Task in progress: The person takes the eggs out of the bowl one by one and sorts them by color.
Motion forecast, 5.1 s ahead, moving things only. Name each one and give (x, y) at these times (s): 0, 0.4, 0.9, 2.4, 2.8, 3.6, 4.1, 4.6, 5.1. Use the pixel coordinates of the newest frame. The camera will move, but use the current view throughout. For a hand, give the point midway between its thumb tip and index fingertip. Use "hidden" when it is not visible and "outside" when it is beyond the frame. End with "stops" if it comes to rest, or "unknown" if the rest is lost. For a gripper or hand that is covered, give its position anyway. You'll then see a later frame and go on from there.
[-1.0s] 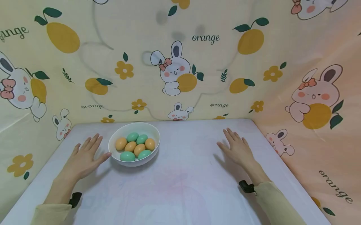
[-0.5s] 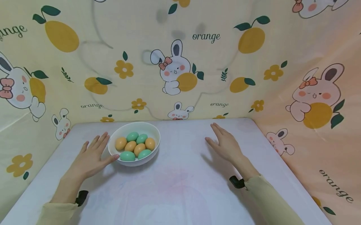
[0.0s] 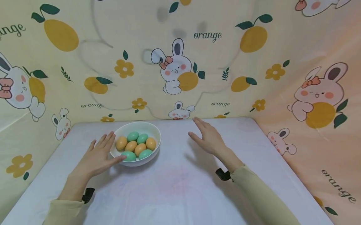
orange egg: (151, 144) (151, 144) (151, 144) (150, 144) (150, 144) (147, 140) (152, 134) (168, 129) (181, 128)
right hand: (194, 125) (175, 124) (155, 130) (152, 147) (152, 146) (150, 141) (155, 136) (171, 130) (182, 129)

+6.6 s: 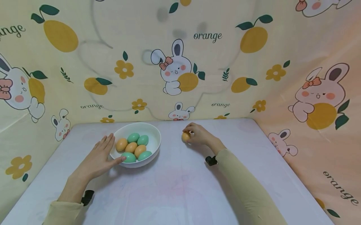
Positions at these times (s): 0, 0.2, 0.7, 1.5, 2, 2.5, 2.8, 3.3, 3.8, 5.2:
right hand: (188, 136) (188, 136) (184, 131) (158, 130) (146, 139) (143, 146) (141, 149) (140, 150) (140, 150) (142, 144)

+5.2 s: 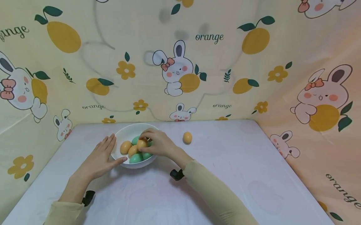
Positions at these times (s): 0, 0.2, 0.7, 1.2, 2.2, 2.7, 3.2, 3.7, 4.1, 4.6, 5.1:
orange egg: (142, 144) (145, 142) (155, 138) (168, 134) (194, 132) (198, 134) (196, 137) stops
right hand: (143, 144) (146, 142) (157, 139) (171, 135) (196, 133) (200, 134) (199, 136) (198, 137) (198, 137) (197, 134) (187, 130)

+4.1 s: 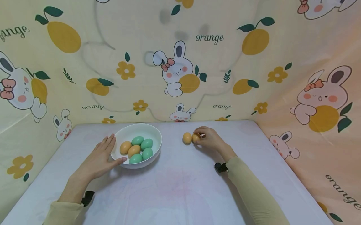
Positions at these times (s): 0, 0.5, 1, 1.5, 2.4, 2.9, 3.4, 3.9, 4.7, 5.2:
right hand: (198, 138) (197, 135) (187, 130) (170, 130) (140, 145) (136, 149) stops

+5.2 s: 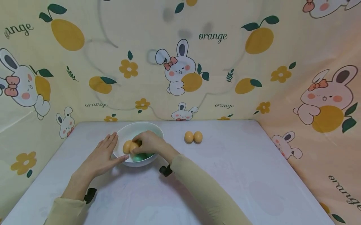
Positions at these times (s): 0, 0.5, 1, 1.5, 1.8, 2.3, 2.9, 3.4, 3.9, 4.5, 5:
orange egg: (134, 148) (134, 145) (138, 142) (147, 138) (154, 135) (167, 132) (185, 131) (197, 130) (205, 132) (208, 134) (207, 137)
right hand: (136, 147) (137, 144) (140, 143) (150, 138) (157, 135) (170, 132) (188, 131) (200, 131) (207, 132) (211, 134) (211, 137)

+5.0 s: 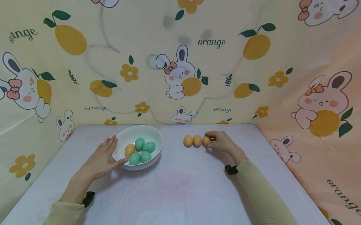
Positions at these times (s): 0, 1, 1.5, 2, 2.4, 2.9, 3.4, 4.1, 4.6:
right hand: (210, 140) (209, 140) (206, 136) (192, 133) (178, 133) (160, 137) (145, 143) (134, 147) (131, 148)

